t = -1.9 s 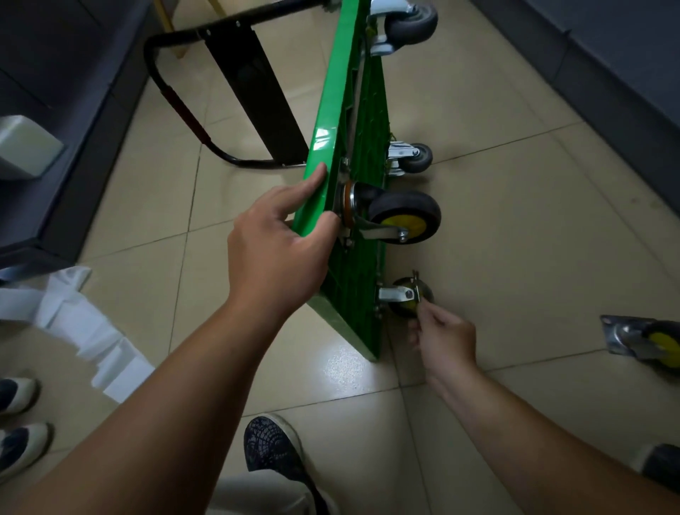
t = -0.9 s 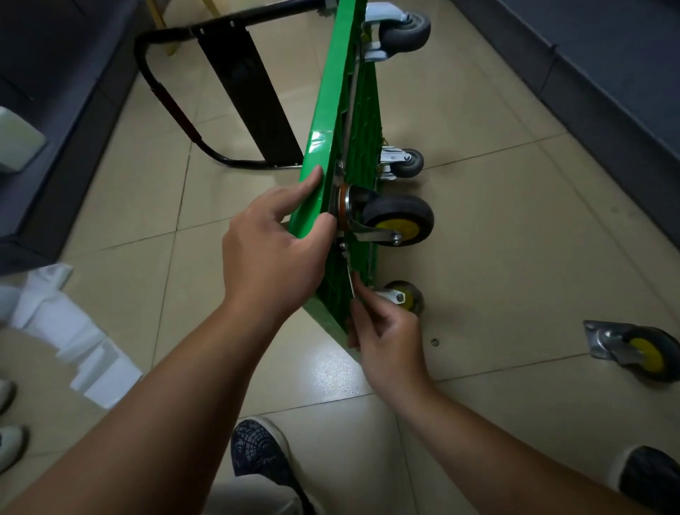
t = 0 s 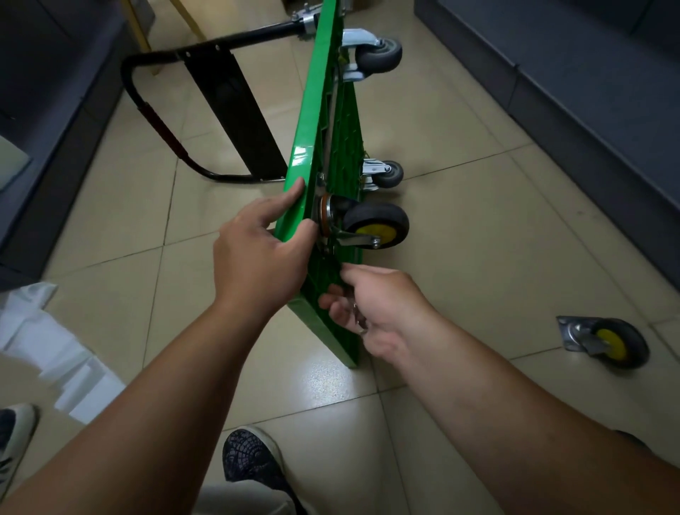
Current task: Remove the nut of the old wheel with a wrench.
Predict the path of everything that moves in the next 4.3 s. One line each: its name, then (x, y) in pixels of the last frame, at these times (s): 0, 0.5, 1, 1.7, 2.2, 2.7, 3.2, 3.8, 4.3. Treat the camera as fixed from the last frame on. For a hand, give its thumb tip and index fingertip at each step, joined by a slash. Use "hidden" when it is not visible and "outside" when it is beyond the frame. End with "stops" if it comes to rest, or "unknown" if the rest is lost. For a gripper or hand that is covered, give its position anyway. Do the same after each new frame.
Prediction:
silver open-end wrench: (350, 296) (325, 295) (337, 283) (349, 291) (327, 302) (344, 292) (342, 291) (334, 290) (370, 324)
right hand: (338, 270)/(329, 262) (322, 278)/(302, 278) (344, 300)/(338, 271) (346, 284)/(336, 270) (324, 292)/(312, 270) (356, 313)/(349, 280) (335, 272)/(326, 272) (336, 307)/(330, 274) (366, 321)/(356, 302)

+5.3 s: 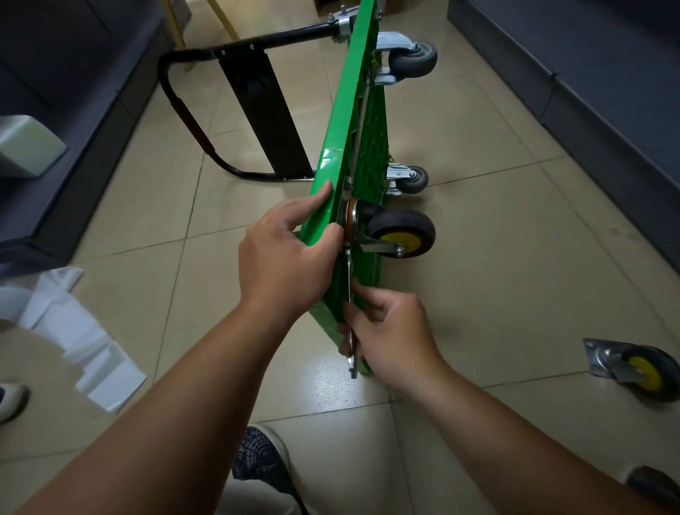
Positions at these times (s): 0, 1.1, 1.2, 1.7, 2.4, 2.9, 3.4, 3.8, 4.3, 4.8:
silver open-end wrench: (351, 310) (432, 403) (430, 402) (428, 407) hidden hidden hidden hidden hidden hidden
right hand: (348, 302)/(337, 283) (434, 417)/(436, 418) (430, 416)/(433, 417) (433, 421)/(434, 421) (380, 302)/(378, 317) (349, 246)/(349, 261) (350, 262)/(354, 246) (350, 251)/(349, 259) (351, 258)/(358, 248) (348, 259)/(353, 250)

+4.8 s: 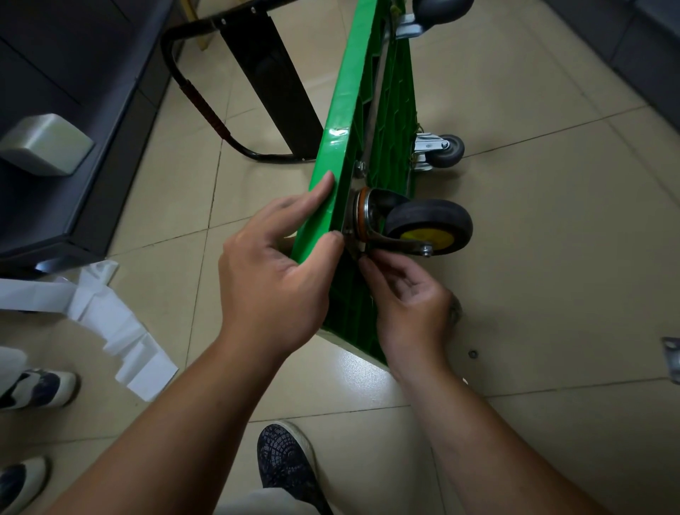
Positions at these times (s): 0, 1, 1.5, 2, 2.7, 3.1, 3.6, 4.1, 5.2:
green platform cart: (370, 168) (372, 169) (373, 170) (371, 168) (371, 168) (372, 168) (372, 169) (372, 168) (378, 180)
small steel hex nut: (363, 253) (364, 256) (364, 254) (364, 253) (364, 257) (364, 253) (369, 258) (378, 270) (493, 377)
right hand: (363, 264)/(368, 252) (365, 268)/(371, 251) (366, 258)/(367, 260) (365, 249)/(372, 261) (368, 265)/(369, 249) (369, 248)/(366, 272) (373, 266)/(371, 253) (376, 278)/(382, 260) (492, 382)/(495, 378)

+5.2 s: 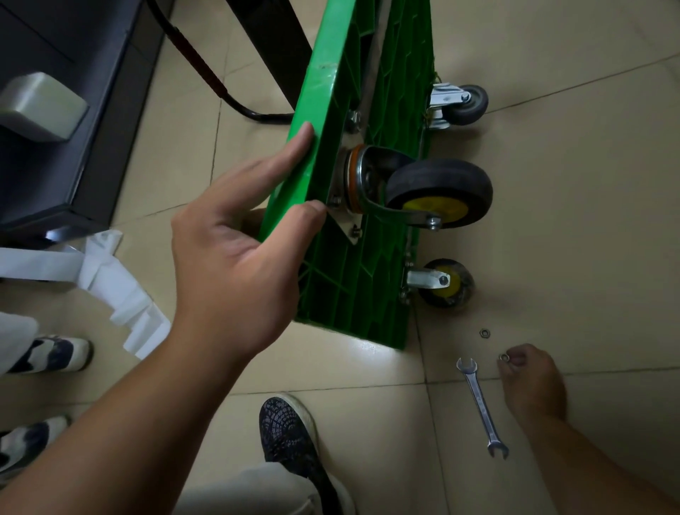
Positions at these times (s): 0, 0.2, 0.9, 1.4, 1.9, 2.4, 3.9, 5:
green platform cart: (372, 133) (373, 129) (368, 117) (332, 123) (197, 286) (216, 221) (200, 233) (207, 226)
silver open-end wrench: (482, 408) (482, 408) (477, 404) (495, 326) (321, 289) (206, 290) (231, 291) (239, 258)
small steel hex nut: (355, 119) (355, 119) (355, 119) (355, 119) (355, 119) (355, 119) (189, 269) (175, 271)
left hand: (310, 200)/(293, 126) (309, 198)/(293, 126) (312, 203)/(303, 132) (286, 253)/(256, 132) (110, 402)/(91, 292) (94, 314)/(88, 225) (87, 289)/(118, 216) (80, 289)/(104, 221)
right hand: (504, 363)/(507, 359) (501, 358)/(508, 355) (466, 389)/(477, 390) (503, 308)/(501, 310) (286, 271)/(330, 279) (210, 294)/(203, 302) (208, 285)/(252, 308) (217, 266)/(274, 259)

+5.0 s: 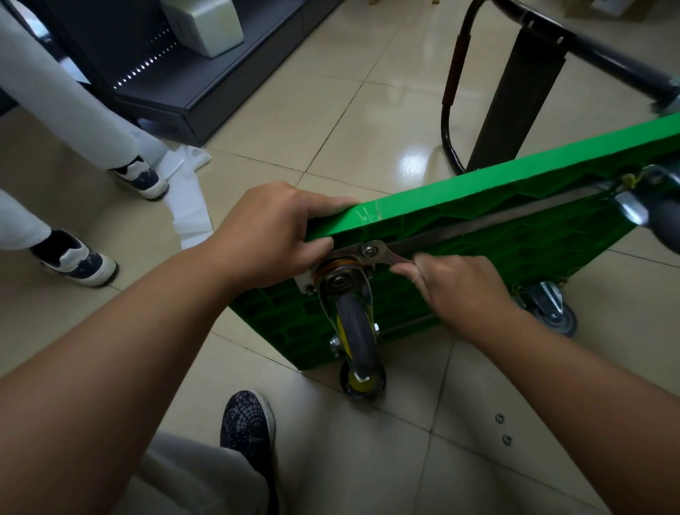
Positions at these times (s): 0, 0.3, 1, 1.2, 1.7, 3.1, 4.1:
green platform cart: (452, 244) (452, 241) (467, 242) (462, 243) (459, 248) (453, 245) (462, 244)
silver open-end wrench: (414, 267) (422, 254) (459, 279) (427, 290) (385, 292) (433, 238) (416, 287)
left hand: (329, 233)/(362, 192) (331, 231)/(364, 190) (334, 236)/(368, 196) (346, 241)/(370, 197) (349, 246)/(374, 195) (347, 242)/(369, 192) (351, 245)/(380, 191)
right hand: (399, 263)/(431, 279) (402, 257)/(440, 261) (449, 278)/(473, 307) (415, 283)/(429, 326) (382, 283)/(375, 313) (413, 242)/(465, 242) (413, 282)/(415, 304)

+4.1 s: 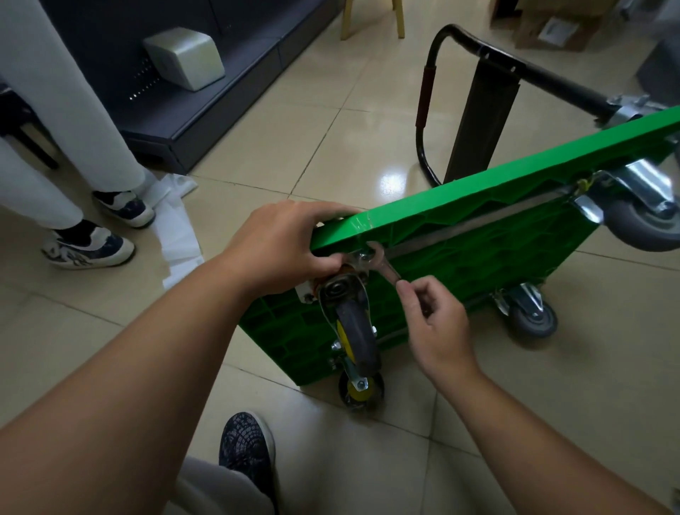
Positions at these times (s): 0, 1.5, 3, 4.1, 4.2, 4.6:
silver open-end wrench: (404, 289) (418, 245) (391, 297) (421, 236) (419, 231) (410, 219)
right hand: (401, 285)/(404, 305) (408, 245)/(439, 251) (381, 286)/(381, 310) (403, 238)/(441, 236) (402, 234)/(441, 224) (392, 225)/(431, 200)

